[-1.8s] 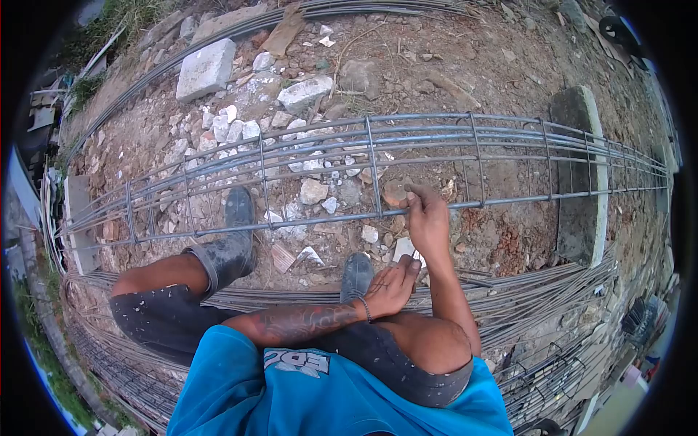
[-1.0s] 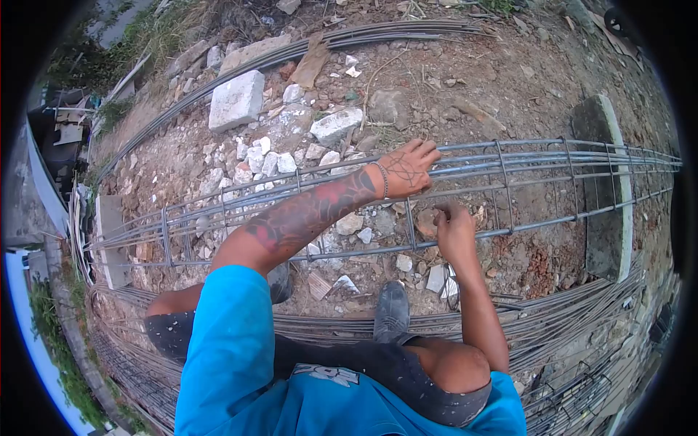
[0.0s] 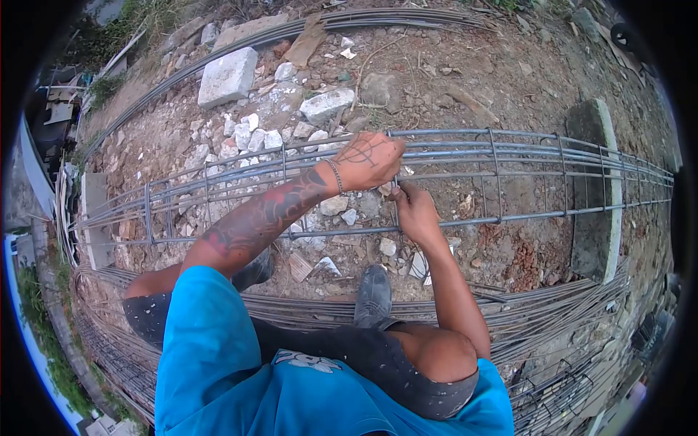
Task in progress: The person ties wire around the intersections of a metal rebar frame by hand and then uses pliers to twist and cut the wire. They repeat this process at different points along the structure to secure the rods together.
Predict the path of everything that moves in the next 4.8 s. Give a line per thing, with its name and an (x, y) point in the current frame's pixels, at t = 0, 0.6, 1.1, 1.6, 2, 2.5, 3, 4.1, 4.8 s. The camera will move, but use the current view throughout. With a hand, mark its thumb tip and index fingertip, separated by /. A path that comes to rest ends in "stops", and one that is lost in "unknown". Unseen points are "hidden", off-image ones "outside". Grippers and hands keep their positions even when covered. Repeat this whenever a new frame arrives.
short piece of tie wire: (397, 185) (392, 183) (393, 182) (391, 181) (392, 181) (392, 179) (394, 177) (383, 164) (391, 176)
left hand: (396, 162)/(392, 155) (384, 200)/(382, 188) (394, 178)/(388, 195) (386, 174)/(384, 181) (390, 180)/(386, 178) (388, 170)/(384, 178) (390, 178)/(389, 174) (386, 175)/(387, 167) (390, 163)/(384, 175)
right hand: (398, 189)/(399, 191) (396, 182)/(400, 192) (396, 185)/(401, 195) (396, 186)/(402, 196) (397, 187)/(401, 196) (396, 186)/(399, 194) (396, 186)/(400, 193) (376, 110)/(382, 148) (399, 187)/(404, 176)

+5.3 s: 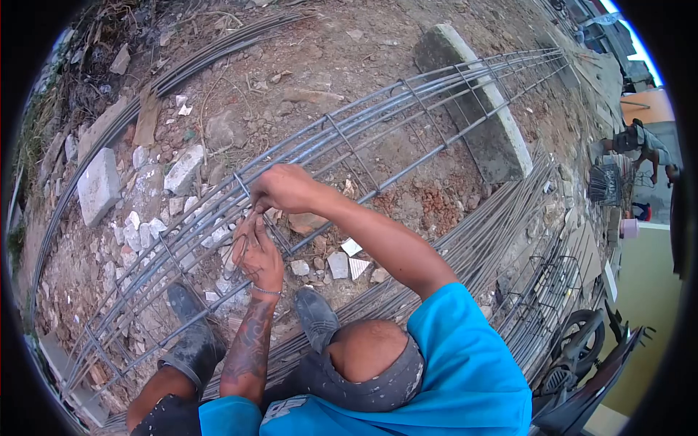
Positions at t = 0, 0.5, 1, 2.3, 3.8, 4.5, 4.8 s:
long-handled steel pliers: hidden hidden (405, 253) (303, 192) (278, 200) (270, 199) (283, 209)
small bundle of rusty tie wire: hidden hidden hidden (294, 264) (268, 250) hidden hidden
left hand: (262, 224)/(260, 215) (259, 223)/(253, 215) (266, 241)/(252, 226) (264, 252)/(297, 257) (252, 227)/(262, 230) (265, 194)/(249, 194) (272, 204)/(249, 204)
right hand: (263, 205)/(261, 203) (266, 205)/(265, 184) (414, 268)/(410, 253) (271, 210)/(292, 199) (242, 207)/(265, 193) (225, 237)/(209, 199) (235, 251)/(243, 231)

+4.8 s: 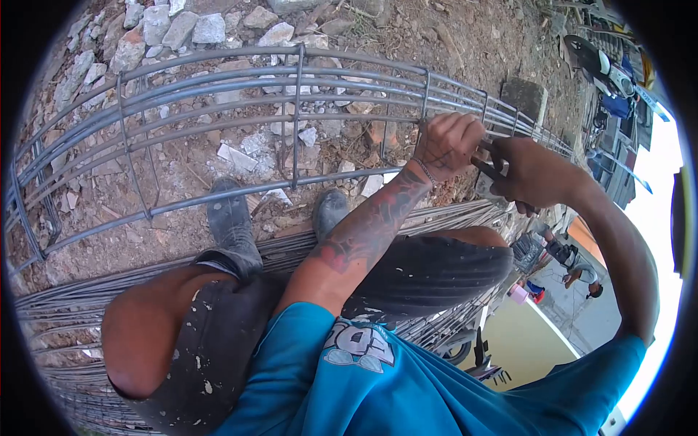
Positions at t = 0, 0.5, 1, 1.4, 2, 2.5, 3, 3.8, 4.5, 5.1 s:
long-handled steel pliers: (484, 159) (488, 155) (497, 153) (490, 153) (492, 159) (492, 156) (488, 153) (488, 154) (501, 155) (458, 231)
left hand: (484, 150)/(472, 134) (481, 146)/(472, 148) (490, 157)/(479, 147) (481, 160)/(473, 146) (483, 162)/(481, 147) (481, 155)/(474, 147) (478, 153)/(470, 147) (498, 176)/(494, 160) (520, 219)/(545, 202) (381, 108)/(416, 64)
right hand: (503, 190)/(506, 177) (497, 162)/(496, 149) (499, 165)/(496, 151) (489, 161)/(493, 141) (504, 175)/(500, 171) (496, 165)/(499, 159) (494, 161)/(497, 154) (506, 193)/(513, 178) (528, 192)/(535, 188) (443, 244)/(435, 251)

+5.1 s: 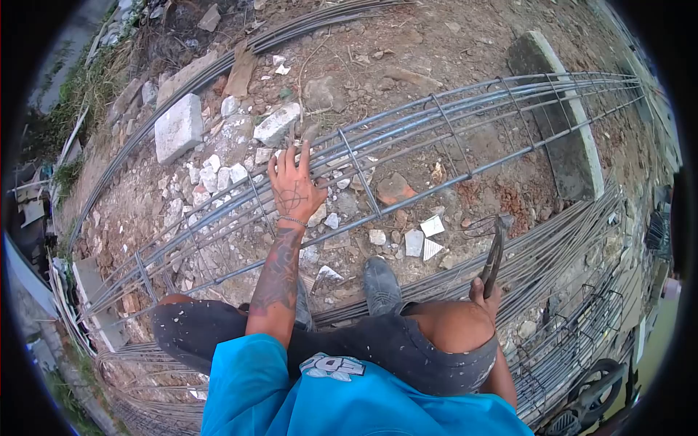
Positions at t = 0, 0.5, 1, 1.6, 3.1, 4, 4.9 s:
long-handled steel pliers: (495, 256) (450, 208) (346, 178) (151, 387) (150, 257) (143, 261) (162, 253)
small bundle of rusty tie wire: hidden (413, 204) (210, 143) (138, 404) (132, 295) (145, 289) (130, 297)
rectangular steel stirrup: hidden hidden hidden hidden (127, 281) (114, 289) (114, 289)
rectangular steel stirrup: hidden hidden hidden hidden (143, 276) (141, 275) (126, 284)
left hand: (322, 181)/(308, 140) (430, 216)/(421, 198) (212, 134)/(227, 146) (133, 401)/(148, 402) (133, 294)/(134, 297) (144, 289)/(148, 291) (131, 296)/(132, 298)
right hand: (476, 278)/(476, 289) (443, 242)/(443, 249) (363, 213)/(360, 201) (171, 435)/(163, 408) (151, 280)/(156, 279) (144, 283)/(150, 282) (166, 279)/(169, 275)

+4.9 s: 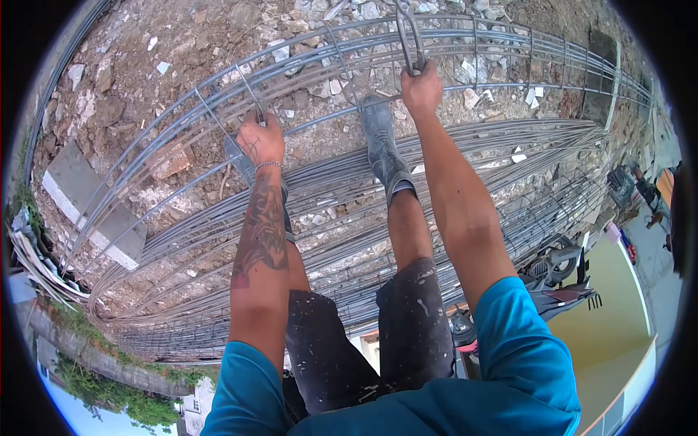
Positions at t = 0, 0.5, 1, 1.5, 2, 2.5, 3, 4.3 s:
long-handled steel pliers: (409, 38) (310, 61) (299, 69) (202, 110) (196, 107) (200, 101) (405, 111) (447, 124)
small bundle of rusty tie wire: (261, 116) (221, 139) (183, 166) (175, 171) (178, 167) (170, 171) (223, 140) (301, 103)
rectangular steel stirrup: (213, 114) (208, 113) (166, 147) (155, 157) (154, 155) (147, 163) (247, 126) (247, 126)
rectangular steel stirrup: (251, 94) (254, 97) (254, 97) hidden hidden hidden (225, 110) (322, 81)
left hand: (271, 111)/(264, 117) (232, 133)/(225, 135) (189, 161)/(185, 165) (179, 170)/(177, 172) (181, 168)/(179, 169) (172, 169)/(169, 169) (225, 136)/(224, 137) (317, 101)/(298, 104)
right hand: (405, 72)/(419, 68) (321, 95)/(336, 85) (306, 103)/(320, 96) (225, 136)/(232, 126) (213, 136)/(223, 127) (212, 130)/(230, 121) (373, 155)/(389, 159) (438, 133)/(457, 131)

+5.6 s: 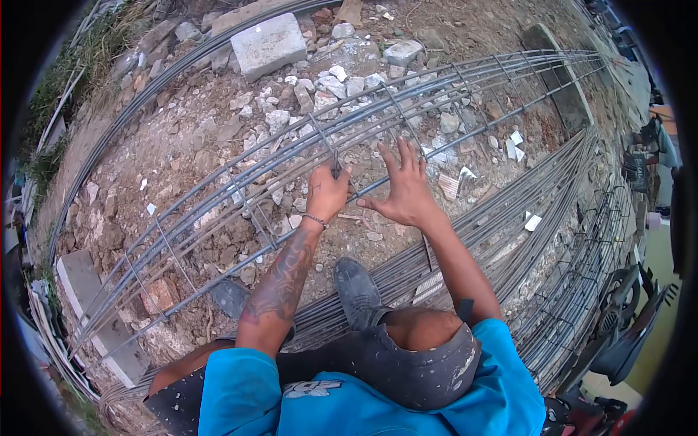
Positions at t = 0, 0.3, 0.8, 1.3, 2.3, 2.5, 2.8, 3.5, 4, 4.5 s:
small bundle of rusty tie wire: (336, 170) (323, 175) (322, 178) (334, 178) (439, 223) hidden hidden hidden hidden hidden
short piece of tie wire: hidden hidden hidden hidden (459, 182) (465, 157) (425, 187) (350, 203) (350, 202) (343, 206)
rectangular steel stirrup: (329, 150) (322, 154) (318, 155) (414, 117) (414, 117) (414, 117) (414, 117) (315, 153) stops
left hand: (351, 169)/(345, 179) (336, 176)/(332, 182) (336, 178)/(331, 186) (351, 179)/(336, 188) (451, 228)/(430, 213) (432, 228)/(418, 241) (412, 251)/(408, 264) (348, 198)/(339, 185) (347, 190)/(343, 183) (343, 182)/(333, 185)
right hand: (360, 206)/(384, 144) (350, 207)/(374, 142) (348, 207)/(374, 144) (355, 170)/(372, 134) (473, 160)/(469, 156) (470, 155)/(467, 151) (428, 187)/(424, 183) (351, 201)/(349, 205) (354, 199)/(347, 197) (347, 215)/(349, 207)

